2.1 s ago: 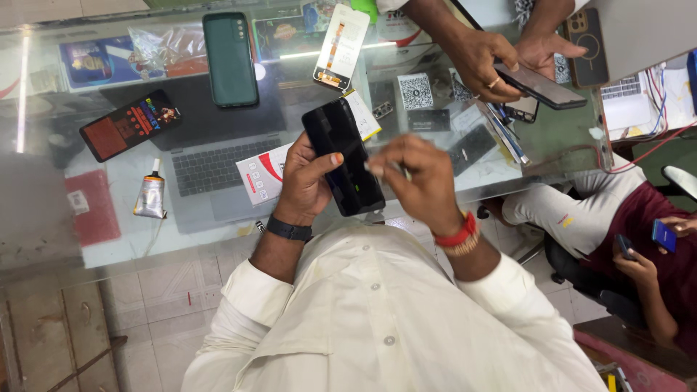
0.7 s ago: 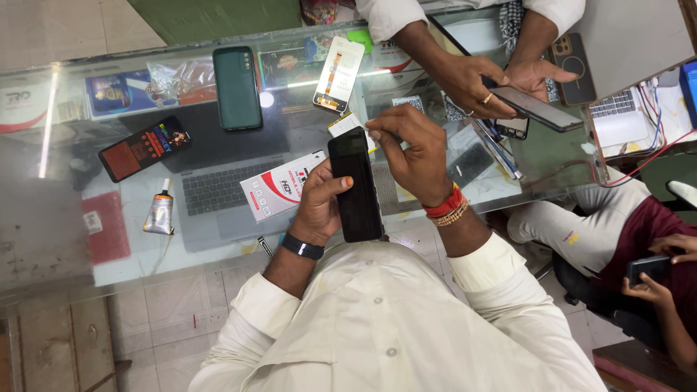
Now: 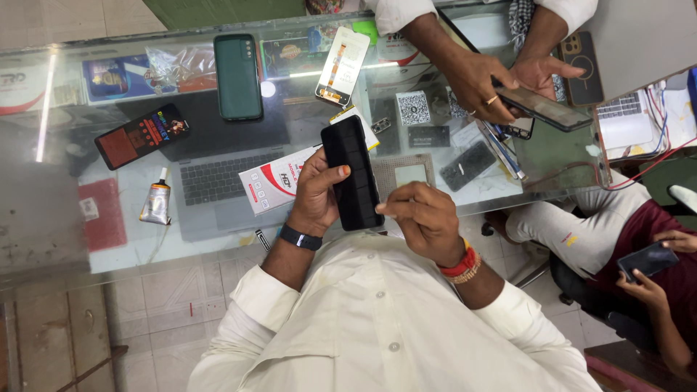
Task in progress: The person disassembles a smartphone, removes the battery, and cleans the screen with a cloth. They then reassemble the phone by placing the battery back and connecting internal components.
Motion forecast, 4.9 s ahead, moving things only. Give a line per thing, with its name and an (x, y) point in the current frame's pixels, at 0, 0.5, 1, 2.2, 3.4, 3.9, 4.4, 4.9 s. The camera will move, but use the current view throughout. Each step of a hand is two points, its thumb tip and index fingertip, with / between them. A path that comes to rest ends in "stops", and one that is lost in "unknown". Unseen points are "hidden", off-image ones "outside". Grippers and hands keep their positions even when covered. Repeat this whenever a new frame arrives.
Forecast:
black smartphone with open back: (352, 174) (350, 169) (354, 173) (364, 187) (370, 180) (364, 162) (371, 175) (377, 184)
small white cleaning cloth: (380, 209) (395, 188) (392, 212) (385, 163) (387, 144) (415, 202) (399, 207) (384, 129)
left hand: (346, 169)/(350, 152) (344, 166)/(347, 147) (350, 173)/(350, 152) (362, 189)/(363, 159) (367, 183)/(368, 152) (359, 164)/(359, 139) (366, 173)/(368, 150) (373, 184)/(380, 158)
right hand: (397, 206)/(383, 206) (407, 192)/(397, 187) (393, 208)/(391, 205) (388, 162)/(389, 174) (388, 144)/(387, 145) (417, 208)/(410, 195) (403, 207)/(403, 199) (392, 129)/(395, 122)

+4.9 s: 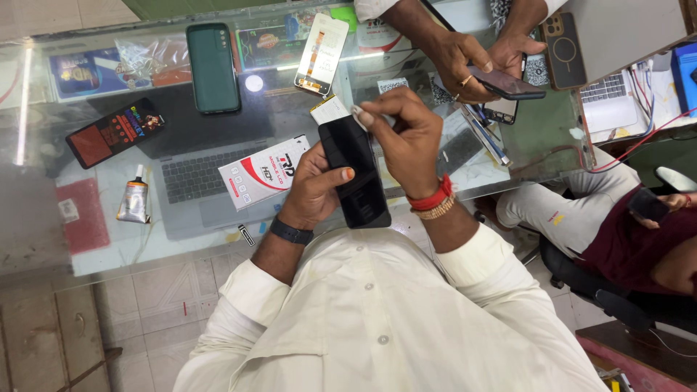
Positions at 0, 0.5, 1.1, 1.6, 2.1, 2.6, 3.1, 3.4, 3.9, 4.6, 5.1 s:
black smartphone with open back: (355, 172) (348, 165) (364, 173) (347, 164) (351, 167) (355, 169) (345, 161) (338, 150) (344, 157) (363, 160) (360, 162)
small white cleaning cloth: (358, 114) (371, 193) (369, 101) (382, 122) (359, 125) (369, 143) (369, 185) (386, 213) (383, 159) (427, 143) (403, 127)
left hand: (351, 172)/(357, 145) (343, 162)/(348, 137) (358, 166)/(365, 138) (342, 161)/(347, 136) (346, 164)/(351, 141) (349, 164)/(355, 140) (340, 159)/(345, 136) (332, 148)/(336, 125) (338, 153)/(343, 133) (361, 169)/(355, 157) (360, 172)/(352, 148)
right hand: (367, 115)/(369, 107) (381, 190)/(378, 190) (383, 82)/(385, 82) (386, 118)/(383, 105) (372, 125)/(361, 121) (381, 138)/(371, 138) (380, 179)/(371, 180) (395, 201)/(389, 204) (393, 157)/(379, 153) (432, 140)/(430, 134) (410, 121)/(403, 135)

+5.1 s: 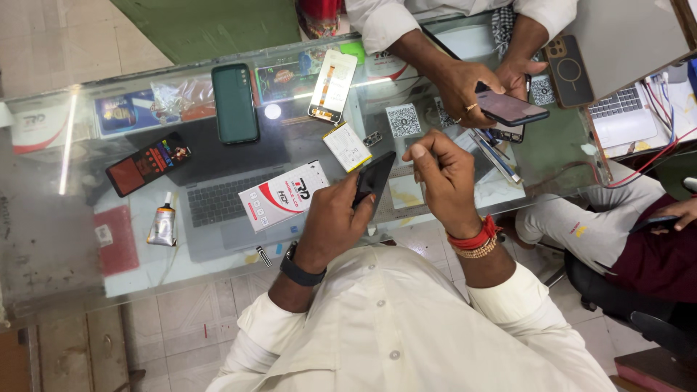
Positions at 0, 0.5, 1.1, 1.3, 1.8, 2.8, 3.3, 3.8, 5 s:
black smartphone with open back: (370, 187) (359, 199) (308, 189) (346, 180) (380, 187) (393, 190) (392, 192) (388, 191) (381, 190)
small white cleaning cloth: (412, 152) (410, 169) (373, 234) (369, 233) (369, 233) (369, 233) (369, 233) hidden hidden
left hand: (370, 197)/(362, 175) (360, 198)/(364, 175) (310, 194)/(306, 173) (339, 198)/(347, 172) (389, 197)/(404, 167) (403, 199)/(417, 172) (375, 216)/(374, 167) (381, 216)/(377, 170) (387, 212)/(372, 167)
right hand: (416, 148)/(410, 161) (414, 170)/(402, 163) (381, 229)/(379, 216) (408, 204)/(416, 184) (428, 214)/(438, 174) (426, 211)/(418, 156) (423, 213)/(419, 156) (419, 213)/(420, 153) (376, 152)/(380, 141)

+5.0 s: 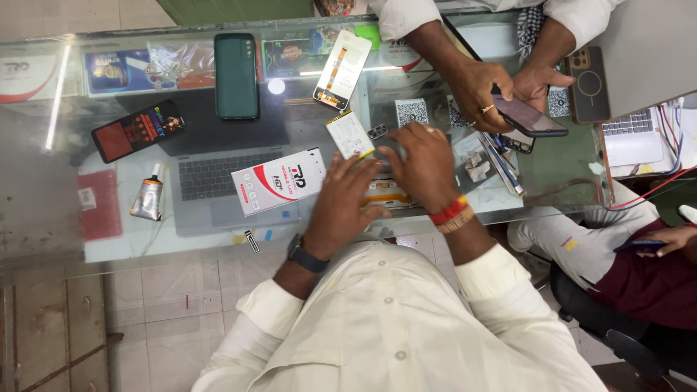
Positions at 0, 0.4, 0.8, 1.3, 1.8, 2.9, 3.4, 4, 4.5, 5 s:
white phone battery with yellow edge: (350, 135) (340, 136) (338, 166) (421, 190) (353, 215) (344, 243) (366, 215) (354, 209) (350, 214) (352, 190)
white and red LCD box: (279, 181) (279, 181) (228, 149) (208, 157) stops
left hand: (386, 212)/(377, 164) (263, 207)/(249, 188) (277, 180)/(261, 155) (268, 169)/(251, 146) (336, 218)/(339, 215) (320, 251)/(312, 209) (350, 238)/(353, 180) (347, 230)/(348, 173) (350, 235)/(342, 183) (346, 212)/(341, 170)
right hand: (382, 149)/(388, 138) (336, 145)/(354, 108) (343, 162)/(352, 160) (426, 193)/(430, 188) (359, 226)/(366, 210) (340, 261)/(342, 241) (354, 235)/(363, 215) (349, 229)/(365, 197) (346, 238)/(364, 217) (434, 208)/(446, 198)

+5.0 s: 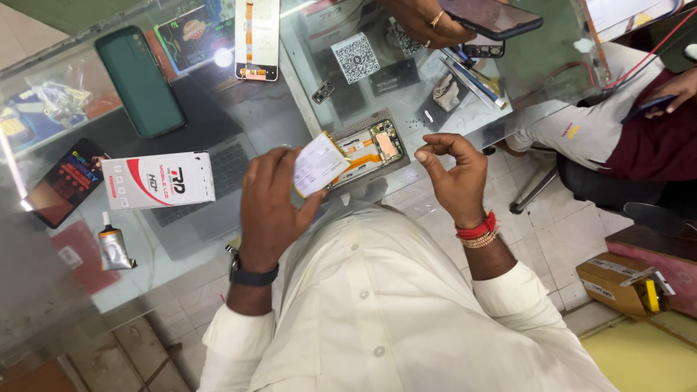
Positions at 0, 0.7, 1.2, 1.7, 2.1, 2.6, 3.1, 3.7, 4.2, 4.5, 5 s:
white phone battery with yellow edge: (320, 164) (353, 156) (354, 157) (354, 157) (355, 156) (355, 156) (354, 156) (356, 157) (354, 156) stops
left hand: (321, 193)/(296, 151) (351, 183)/(336, 138) (352, 185)/(339, 141) (353, 185)/(340, 140) (354, 185)/(340, 139) (353, 183)/(340, 138) (353, 183)/(338, 139) (355, 183)/(340, 140) (356, 184)/(339, 139) (355, 188)/(339, 139) (336, 185)/(329, 148)
right hand: (415, 153)/(425, 138) (397, 161)/(406, 146) (390, 165)/(392, 152) (382, 173)/(383, 154) (382, 172)/(381, 151) (382, 171)/(383, 153) (383, 170)/(387, 152) (383, 170)/(381, 152) stops

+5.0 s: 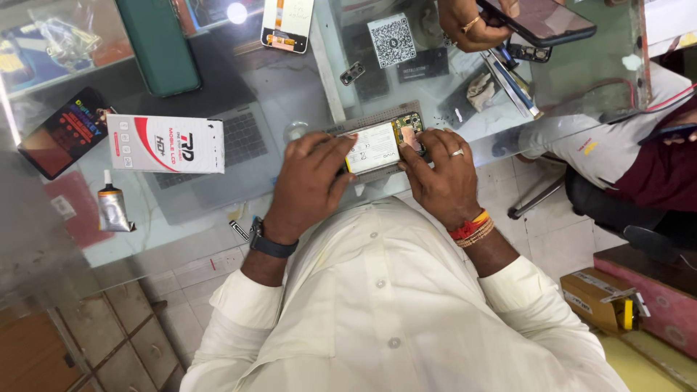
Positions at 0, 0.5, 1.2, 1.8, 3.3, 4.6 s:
black smartphone with open back: (372, 146) (374, 146) (376, 148) (375, 144) (360, 148) (356, 167)
left hand: (353, 176)/(353, 135) (361, 173)/(360, 135) (365, 173)/(355, 131) (364, 173)/(350, 136) (366, 176)/(354, 131) (357, 139)/(349, 136)
right hand: (401, 164)/(403, 145) (402, 163)/(405, 145) (408, 145)/(407, 143) (410, 141)/(408, 145) (391, 163)/(389, 120) (383, 141)/(386, 111)

